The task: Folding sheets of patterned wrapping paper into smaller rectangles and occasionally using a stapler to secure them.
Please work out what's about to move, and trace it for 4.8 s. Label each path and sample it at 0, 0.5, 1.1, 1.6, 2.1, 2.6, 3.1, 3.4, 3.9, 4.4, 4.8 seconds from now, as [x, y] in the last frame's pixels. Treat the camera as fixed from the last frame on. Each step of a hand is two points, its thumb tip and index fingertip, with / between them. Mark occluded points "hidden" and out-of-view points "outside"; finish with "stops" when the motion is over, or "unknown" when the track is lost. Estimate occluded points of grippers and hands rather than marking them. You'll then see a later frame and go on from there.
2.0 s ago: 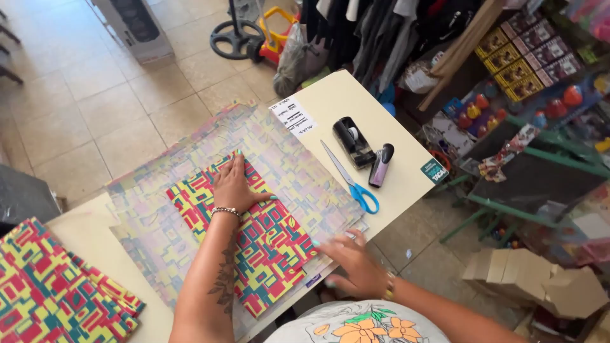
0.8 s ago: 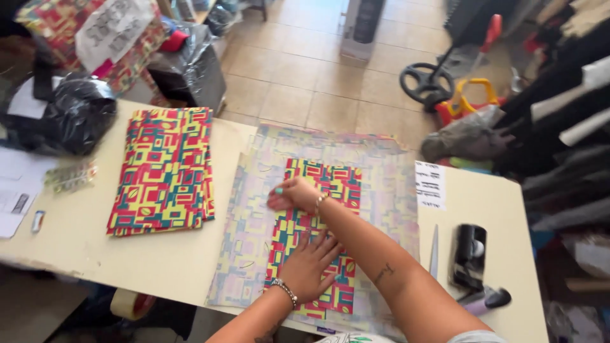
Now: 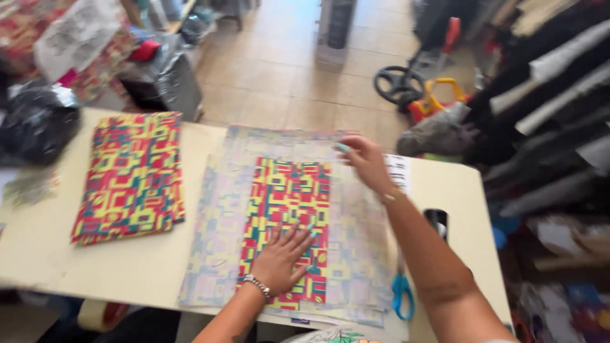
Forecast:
folded patterned wrapping paper: [288, 229] [288, 224] [284, 217] [284, 217] [284, 217] [279, 223] [273, 222] [274, 222] [276, 223] [283, 222] [283, 222]
black tape dispenser: [437, 225] [439, 230] [361, 232] [365, 233] [364, 229] [364, 233] [364, 233] [364, 233] [364, 233] [364, 232] [368, 235]
left hand: [314, 267]/[316, 237] [306, 271]/[314, 238] [350, 271]/[367, 211] [355, 269]/[378, 215] [363, 267]/[375, 262] [304, 247]/[322, 238] [277, 276]/[299, 244] [277, 274]/[298, 240] [280, 275]/[297, 258] [329, 276]/[349, 219] [356, 267]/[380, 206]
right hand: [343, 149]/[340, 143] [418, 239]/[456, 228] [368, 235]/[379, 241] [372, 268]/[368, 269] [373, 270]/[368, 274] [349, 286]/[346, 283] [297, 261]/[317, 235] [297, 266]/[307, 262] [292, 265]/[317, 265] [369, 241]/[373, 248] [371, 271]/[371, 274]

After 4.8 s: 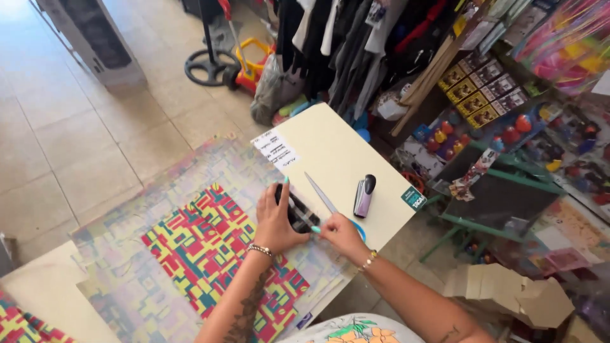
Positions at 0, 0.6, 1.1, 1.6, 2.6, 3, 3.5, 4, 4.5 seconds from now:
folded patterned wrapping paper: [221, 259] [221, 259] [221, 259] [223, 272] [221, 272] [223, 271] [225, 273] [222, 266] [220, 272]
left hand: [308, 240]/[287, 182] [311, 232]/[316, 222] [290, 230]/[298, 215] [229, 273]/[206, 220] [227, 272]/[215, 232] [231, 270]/[218, 232] [234, 323]/[242, 316] outside/[236, 341] outside
right hand: [319, 232]/[320, 234] [317, 224]/[319, 230] [323, 229]/[325, 234] [234, 237]/[237, 242] [229, 246]/[237, 256] [247, 262]/[263, 269] [305, 285]/[292, 279] [294, 286]/[288, 280] [292, 293]/[283, 290]

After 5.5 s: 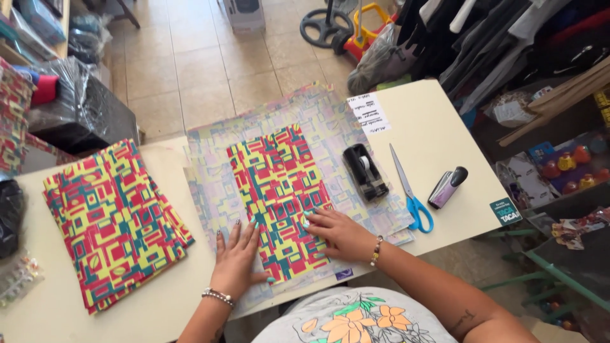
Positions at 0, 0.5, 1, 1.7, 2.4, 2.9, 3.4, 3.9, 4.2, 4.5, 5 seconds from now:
folded patterned wrapping paper: [282, 203] [284, 204] [283, 201] [282, 199] [284, 191] [287, 191] stops
left hand: [272, 278]/[258, 226] [268, 278]/[258, 226] [267, 277]/[256, 226] [275, 279]/[282, 272] [276, 271]/[276, 265] [270, 264]/[272, 258] [278, 255]/[275, 243] [287, 261]/[293, 252] [285, 261]/[286, 258] [275, 260]/[293, 250] [280, 258]/[290, 249]
right hand: [318, 254]/[304, 229] [253, 224]/[237, 203] [217, 175]/[208, 157] [352, 236]/[336, 228] [330, 265]/[328, 239] [321, 251]/[320, 245] [323, 241]/[322, 230] [323, 240]/[327, 237] [307, 281]/[289, 267] [309, 285]/[300, 253] [321, 279]/[323, 248]

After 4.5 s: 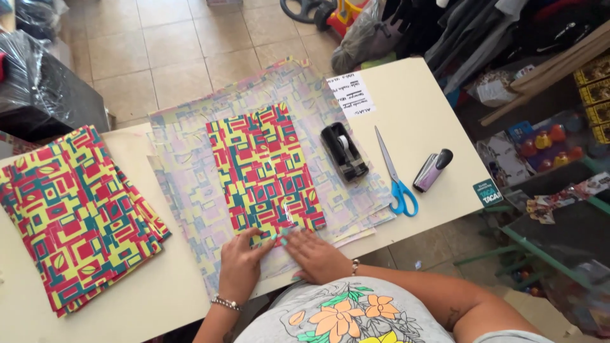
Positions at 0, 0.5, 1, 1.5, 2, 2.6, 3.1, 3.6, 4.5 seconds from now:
left hand: [256, 252]/[274, 241] [260, 249]/[270, 240] [243, 248]/[243, 237] [270, 247]/[276, 244] [266, 234]/[269, 229] [272, 232]/[267, 236] [270, 232]/[266, 238] [266, 233]/[273, 228] [261, 236]/[248, 224]
right hand: [291, 276]/[281, 244] [303, 269]/[305, 237] [298, 269]/[295, 240] [302, 242]/[298, 238] [299, 227]/[308, 227] [292, 231]/[289, 225] [290, 253]/[278, 241] [306, 247]/[302, 227] [283, 258]/[279, 237]

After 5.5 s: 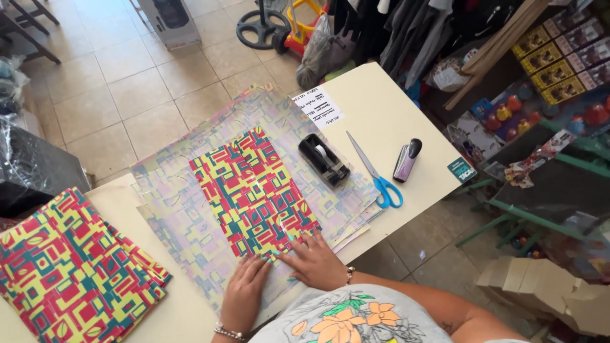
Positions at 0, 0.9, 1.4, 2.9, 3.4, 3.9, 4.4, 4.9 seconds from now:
folded patterned wrapping paper: [255, 195] [251, 202] [244, 205] [247, 215] [259, 214] [257, 213] [255, 203] [243, 204]
purple and black stapler: [407, 160] [407, 160] [410, 151] [315, 252] [328, 254] [328, 255] [325, 256] [308, 233]
left hand: [262, 276]/[270, 262] [280, 267]/[281, 261] [286, 261]/[286, 257] [298, 256]/[294, 260] [308, 258]/[303, 264] [306, 259]/[304, 262] [291, 256]/[294, 235] [302, 261]/[294, 238]
right hand: [288, 274]/[278, 254] [298, 252]/[300, 243] [407, 156]/[417, 150] [299, 237]/[311, 247] [312, 238]/[324, 256] [312, 243]/[318, 244] [310, 236]/[312, 255] [308, 240]/[305, 224]

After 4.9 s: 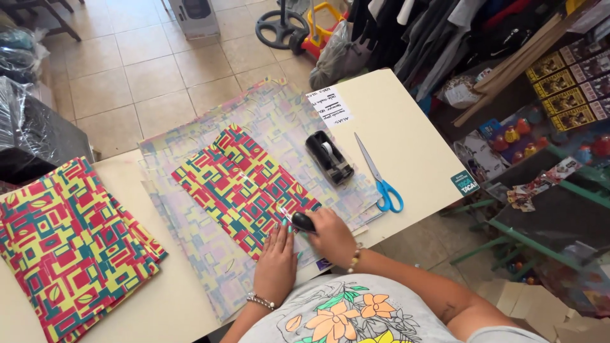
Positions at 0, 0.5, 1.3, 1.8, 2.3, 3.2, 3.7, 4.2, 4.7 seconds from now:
folded patterned wrapping paper: [246, 191] [245, 190] [240, 194] [240, 192] [240, 195] [209, 176] [40, 259] [67, 255] [67, 255]
black tape dispenser: [329, 158] [329, 158] [329, 158] [329, 158] [329, 158] [329, 158] [329, 158] [328, 157] [349, 132]
purple and black stapler: [307, 225] [323, 195] [292, 230] [282, 252] [301, 259] [403, 163] [405, 159] [413, 167] [413, 167]
left hand: [297, 253]/[292, 230] [290, 255]/[293, 231] [299, 208]/[295, 198] [301, 207]/[291, 197] [298, 209]/[295, 199] [209, 224]/[204, 204] [101, 307]/[49, 322] [147, 297]/[124, 296] [207, 267]/[179, 263]
right hand: [306, 232]/[305, 217] [325, 203]/[330, 197] [303, 239]/[299, 225] [298, 255]/[292, 250] [311, 269]/[296, 252] [402, 169]/[409, 160] [401, 163]/[412, 154] [333, 180]/[339, 152] [344, 153]/[362, 129]

